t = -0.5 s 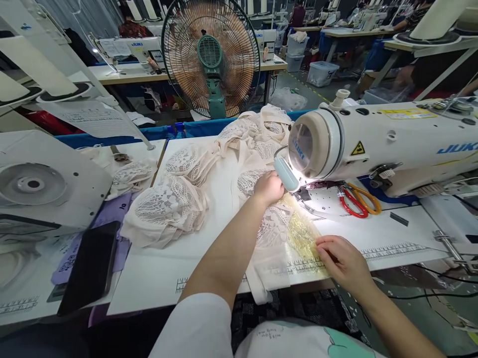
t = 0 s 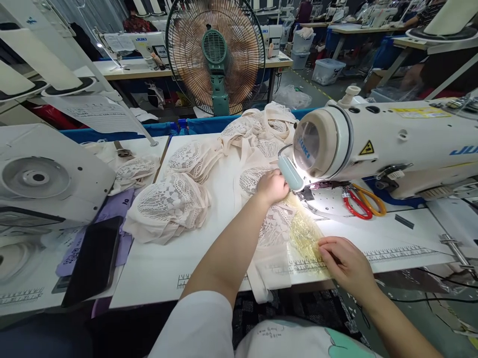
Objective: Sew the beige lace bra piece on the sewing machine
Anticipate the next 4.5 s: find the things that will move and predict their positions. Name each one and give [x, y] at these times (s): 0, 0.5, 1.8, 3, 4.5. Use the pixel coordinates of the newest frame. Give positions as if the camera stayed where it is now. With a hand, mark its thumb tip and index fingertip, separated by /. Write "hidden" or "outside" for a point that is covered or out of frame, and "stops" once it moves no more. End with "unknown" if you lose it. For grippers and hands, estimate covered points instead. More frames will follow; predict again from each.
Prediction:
beige lace bra piece: [272, 219] [273, 219] [274, 217] [273, 216] [282, 212]
red and yellow scissors: [360, 200] [360, 200] [327, 252] [385, 226] [357, 193]
left hand: [286, 185]/[287, 185] [286, 185]/[287, 183] [287, 186]/[287, 189] [286, 189]/[287, 188] [295, 170]/[295, 171]
right hand: [322, 250]/[319, 254] [322, 251]/[319, 255] [341, 241]/[312, 261] [377, 228]/[387, 230] [327, 250]/[323, 247]

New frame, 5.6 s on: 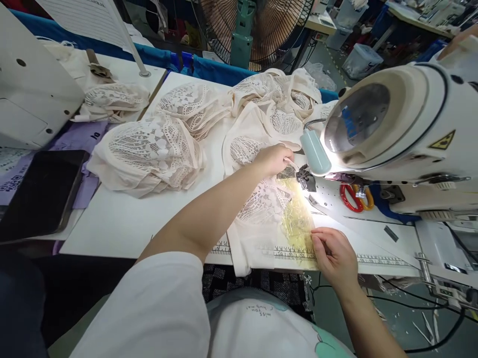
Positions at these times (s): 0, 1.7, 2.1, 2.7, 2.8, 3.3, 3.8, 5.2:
beige lace bra piece: [261, 194] [258, 196] [252, 189] [270, 201] [270, 203] [269, 205] [269, 209] [273, 203]
left hand: [286, 163]/[291, 164] [276, 182]/[283, 184] [274, 139]/[274, 134] [292, 233]/[291, 209] [299, 219]/[295, 205] [292, 198]/[293, 192] [293, 192]/[293, 194] [302, 204]/[298, 191]
right hand: [314, 239]/[311, 241] [317, 239]/[312, 241] [319, 239]/[313, 243] [311, 248]/[305, 235] [302, 252]/[298, 237] [292, 249]/[291, 238] [299, 259]/[295, 233] [307, 241]/[300, 220]

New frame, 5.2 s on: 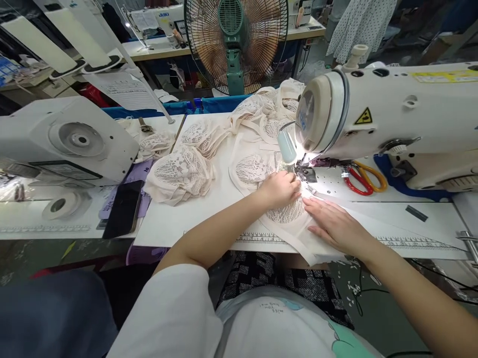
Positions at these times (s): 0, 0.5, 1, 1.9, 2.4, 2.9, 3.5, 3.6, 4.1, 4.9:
beige lace bra piece: [275, 197] [275, 192] [278, 184] [279, 177] [279, 173] [274, 172] [273, 165] [272, 165] [273, 163] [271, 159]
left hand: [300, 194]/[297, 184] [301, 209]/[296, 191] [289, 215]/[285, 181] [279, 195]/[282, 166] [276, 185]/[281, 159] [298, 211]/[292, 191] [294, 208]/[294, 188] [295, 207]/[295, 188] [294, 203]/[296, 184] [304, 230]/[303, 215]
right hand: [308, 226]/[301, 208] [312, 230]/[305, 210] [307, 218]/[303, 204] [294, 199]/[296, 190] [293, 200]/[295, 195] [299, 210]/[298, 200] [307, 213]/[301, 206] [307, 213]/[301, 207] [309, 214]/[303, 209] [322, 230]/[315, 223]

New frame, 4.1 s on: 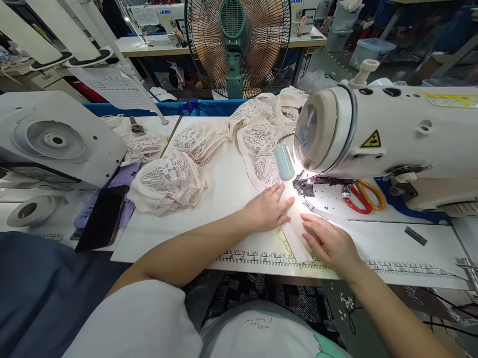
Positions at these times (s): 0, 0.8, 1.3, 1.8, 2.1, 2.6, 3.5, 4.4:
beige lace bra piece: [270, 175] [268, 171] [267, 166] [266, 163] [268, 165] [264, 165] [264, 167] [262, 170]
left hand: [290, 220]/[293, 199] [300, 252]/[300, 234] [290, 225]/[291, 219] [288, 217]/[286, 211] [287, 218]/[288, 212] [288, 221]/[285, 217] stops
right hand: [306, 234]/[300, 227] [319, 252]/[311, 243] [309, 235]/[305, 229] [304, 227]/[300, 217] [299, 219]/[311, 190] [291, 208]/[320, 183] [289, 208]/[323, 184] [286, 210]/[306, 182]

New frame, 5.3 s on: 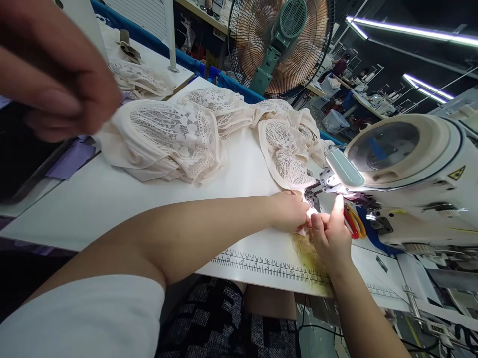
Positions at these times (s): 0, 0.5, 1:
beige lace bra piece: [288, 167] [294, 166] [315, 141]
right hand: [312, 213]/[331, 196] [317, 217]/[334, 195] [317, 231]/[306, 236]

